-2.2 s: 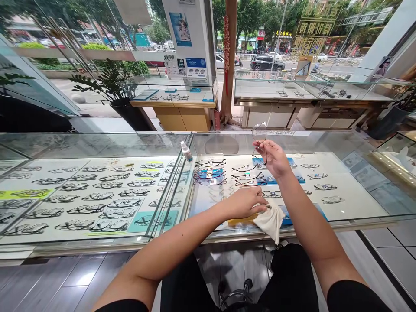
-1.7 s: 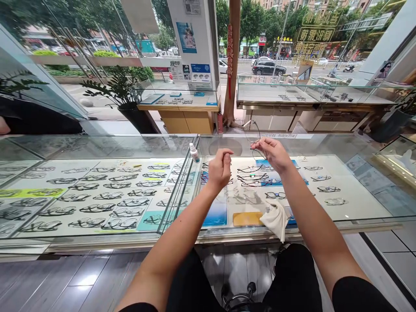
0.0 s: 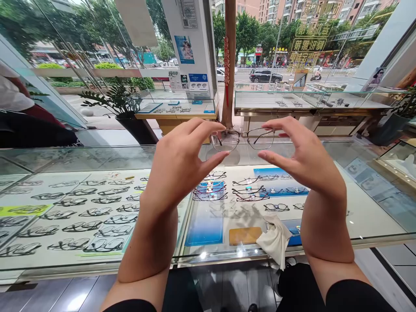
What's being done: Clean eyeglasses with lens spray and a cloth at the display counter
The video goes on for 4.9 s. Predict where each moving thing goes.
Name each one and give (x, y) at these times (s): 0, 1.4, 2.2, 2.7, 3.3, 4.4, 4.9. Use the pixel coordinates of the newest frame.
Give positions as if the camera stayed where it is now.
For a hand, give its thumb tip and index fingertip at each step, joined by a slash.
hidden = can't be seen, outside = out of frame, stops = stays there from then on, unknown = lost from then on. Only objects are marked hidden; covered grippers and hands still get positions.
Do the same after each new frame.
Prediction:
thin metal-framed eyeglasses: (244, 137) (246, 132) (243, 128) (245, 128) (245, 128) (242, 127) (241, 124)
left hand: (227, 151)/(225, 132) (233, 143)/(217, 124) (235, 141)/(215, 119) (233, 141)/(215, 120) (232, 143)/(216, 124) (234, 141)/(213, 119) (240, 139)/(212, 109)
right hand: (258, 152)/(258, 130) (263, 147)/(261, 122) (263, 143)/(265, 122) (268, 141)/(270, 121) (270, 141)/(272, 112) (267, 141)/(269, 112) (266, 141)/(269, 115)

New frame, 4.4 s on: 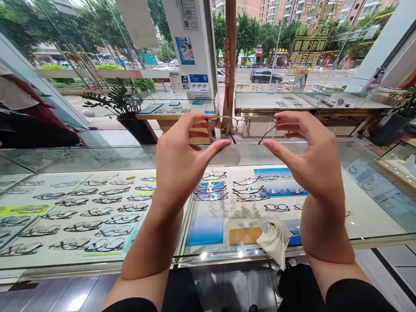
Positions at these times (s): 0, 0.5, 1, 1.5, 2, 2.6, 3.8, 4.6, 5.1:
thin metal-framed eyeglasses: (242, 127) (241, 124) (244, 121) (244, 122) (240, 120) (243, 122) (246, 123) (252, 143) (255, 146)
left hand: (234, 141)/(214, 119) (240, 139)/(212, 109) (237, 136)/(213, 105) (236, 137)/(212, 108) (236, 136)/(208, 101) (238, 141)/(197, 94) (238, 139)/(211, 101) (248, 159)/(230, 118) (248, 161)/(238, 119)
right hand: (266, 141)/(269, 112) (266, 141)/(268, 115) (268, 137)/(275, 112) (266, 138)/(273, 111) (267, 132)/(271, 111) (298, 114)/(278, 112) (293, 110)/(276, 111) (276, 125)/(266, 131) (256, 150)/(257, 156)

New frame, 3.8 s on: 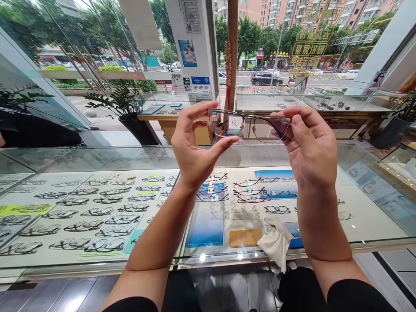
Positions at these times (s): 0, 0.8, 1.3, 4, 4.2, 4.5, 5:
thin metal-framed eyeglasses: (249, 125) (254, 145) (257, 148) hidden hidden hidden hidden
left hand: (241, 141)/(214, 104) (250, 160)/(233, 121) (250, 162)/(241, 121) unknown
right hand: (295, 113)/(278, 113) (278, 127)/(268, 133) (258, 152)/(259, 158) (244, 148)/(259, 167) (241, 153)/(257, 169) (244, 160)/(260, 172) (249, 161)/(266, 172)

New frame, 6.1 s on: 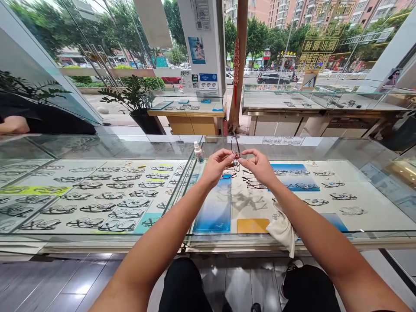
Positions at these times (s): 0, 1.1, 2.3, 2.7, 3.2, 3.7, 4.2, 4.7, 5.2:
thin metal-framed eyeglasses: (237, 154) (240, 154) (239, 154) (245, 152) (253, 147) (248, 151) (241, 156) (240, 153) (243, 149)
small lens spray bottle: (198, 152) (198, 152) (198, 152) (198, 152) (198, 150) (215, 152) (221, 161) (224, 162) (227, 167)
left hand: (236, 156)/(233, 158) (240, 157)/(237, 160) (240, 157)/(238, 159) (205, 144)/(198, 139) (205, 150)/(202, 146) (206, 134)/(217, 155) (223, 143)/(225, 164) (226, 147)/(228, 166) (235, 155)/(231, 174)
right hand: (237, 159)/(242, 157) (245, 154)/(260, 137) (235, 164)/(232, 158) (241, 160)/(236, 154) (248, 151)/(243, 148) (244, 153)/(238, 155) (240, 159)/(234, 163) (240, 158)/(234, 162) (244, 153)/(237, 156)

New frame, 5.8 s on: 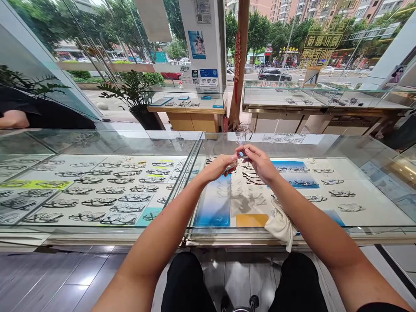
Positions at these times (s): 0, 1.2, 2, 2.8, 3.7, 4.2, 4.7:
thin metal-framed eyeglasses: (242, 144) (245, 146) (246, 144) (252, 142) (268, 133) (265, 136) (259, 139)
cream cleaning cloth: (281, 227) (281, 227) (281, 227) (281, 227) (281, 228) (245, 179) (224, 148)
small lens spray bottle: (229, 166) (215, 156) (190, 140) (195, 149) stops
left hand: (239, 155)/(230, 171) (215, 130)/(220, 155) (197, 131)/(198, 138) (195, 138)/(180, 134) (283, 218)/(278, 218) (247, 150)/(238, 171) (232, 141)/(229, 143)
right hand: (243, 149)/(237, 153) (247, 145)/(241, 148) (248, 144)/(243, 147) (254, 139)/(248, 142) (270, 130)/(264, 133) (268, 131)/(262, 134) (260, 135)/(254, 139)

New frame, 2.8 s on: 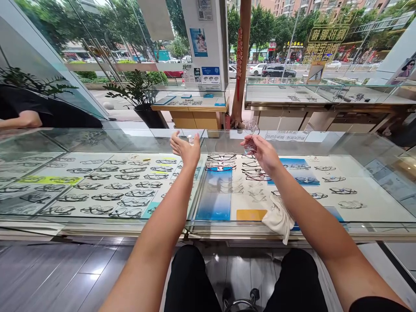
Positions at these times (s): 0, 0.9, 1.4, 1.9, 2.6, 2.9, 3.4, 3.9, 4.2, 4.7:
thin metal-framed eyeglasses: (251, 139) (267, 130) (263, 133) (257, 136) (256, 134) (257, 133) (259, 131) (247, 138) stops
cream cleaning cloth: (279, 219) (278, 222) (242, 174) (223, 144) (238, 152) (239, 154) (234, 152) (236, 155) (236, 156) (224, 146)
left hand: (196, 136)/(182, 131) (280, 213)/(276, 212) (245, 147)/(237, 167) (231, 138)/(229, 140) (236, 144)/(234, 147) (238, 143)/(233, 149) (232, 140)/(230, 146) (238, 143)/(231, 147) (236, 142)/(230, 148) (206, 125)/(208, 135)
right hand: (252, 135)/(247, 138) (269, 126)/(263, 129) (266, 128)/(261, 131) (258, 132)/(252, 136) (258, 133)/(252, 136) (259, 132)/(253, 135) (262, 130)/(256, 133) (252, 139)/(246, 143) stops

